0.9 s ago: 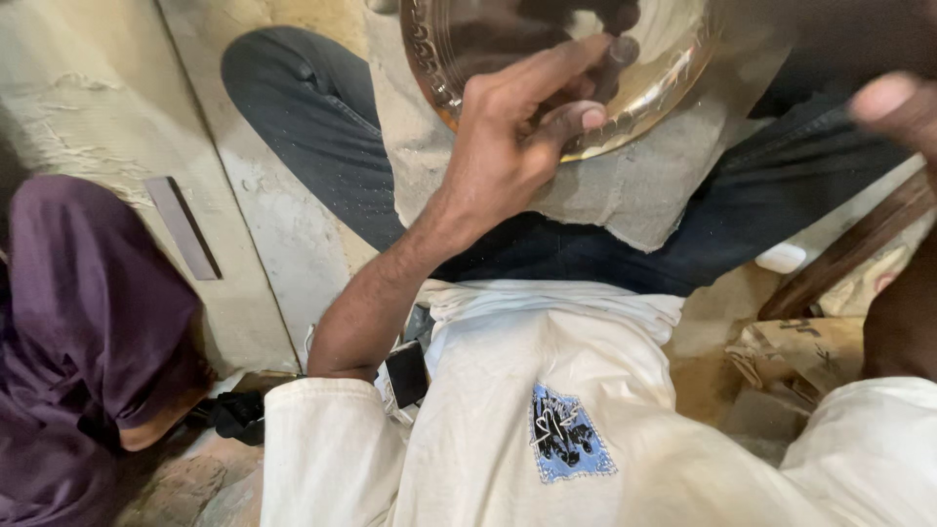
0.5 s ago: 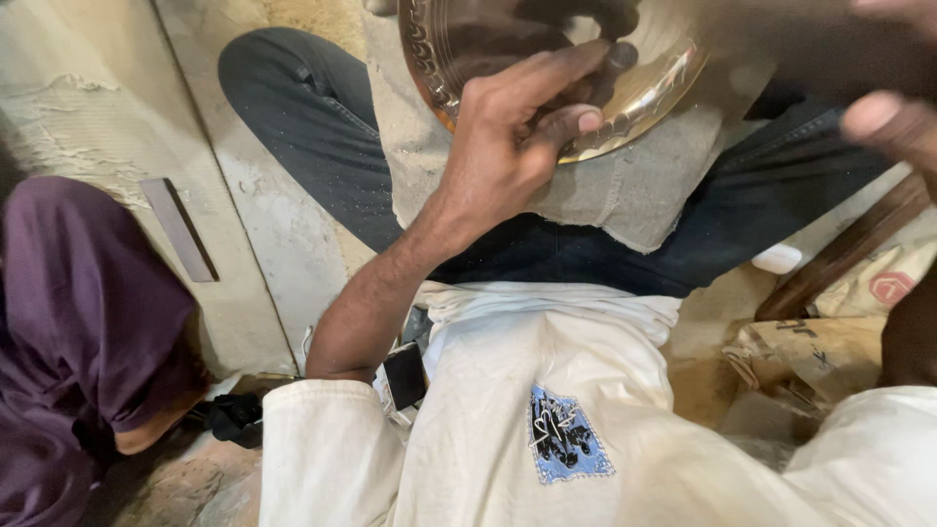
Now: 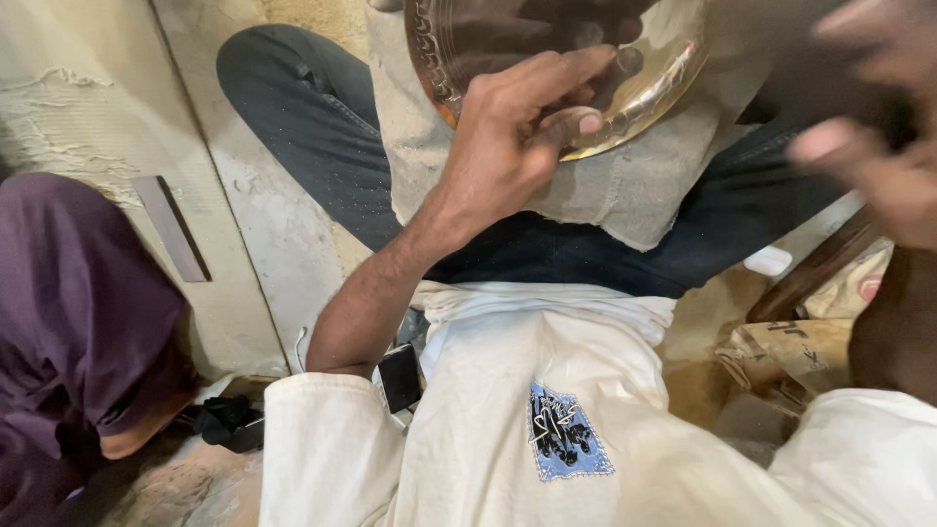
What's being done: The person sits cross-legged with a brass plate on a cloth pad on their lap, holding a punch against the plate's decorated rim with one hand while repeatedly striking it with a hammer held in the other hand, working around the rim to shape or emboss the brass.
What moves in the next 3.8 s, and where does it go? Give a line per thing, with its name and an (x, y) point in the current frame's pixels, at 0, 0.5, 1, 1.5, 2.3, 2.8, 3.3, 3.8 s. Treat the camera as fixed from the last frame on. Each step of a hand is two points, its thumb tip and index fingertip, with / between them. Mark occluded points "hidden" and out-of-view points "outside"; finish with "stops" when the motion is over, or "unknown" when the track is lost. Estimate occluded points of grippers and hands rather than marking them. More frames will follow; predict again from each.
round brass plate: (564, 22) (559, 6) (560, 22) (560, 43) (603, 43) (610, 41) (580, 34) (602, 36)
small metal punch: (627, 63) (620, 76) (614, 89) (608, 102) (616, 82) (619, 80) stops
long flat hammering bar: (813, 81) (790, 51) (716, 92) (711, 146) (775, 154) (747, 147) (689, 145) (780, 147)
left hand: (597, 116)/(604, 57) (410, 52)/(386, 4) (471, 63)/(471, 36) (550, 143)/(605, 84) (557, 133)/(595, 62) (567, 136)/(603, 67) stops
right hand: (791, 145)/(822, 52) (740, 130)/(745, 131) (698, 218)/(761, 148) (693, 272)/(715, 243) (727, 273)/(737, 251) (690, 262)/(712, 240) (711, 276)/(719, 253) (716, 281)/(723, 249)

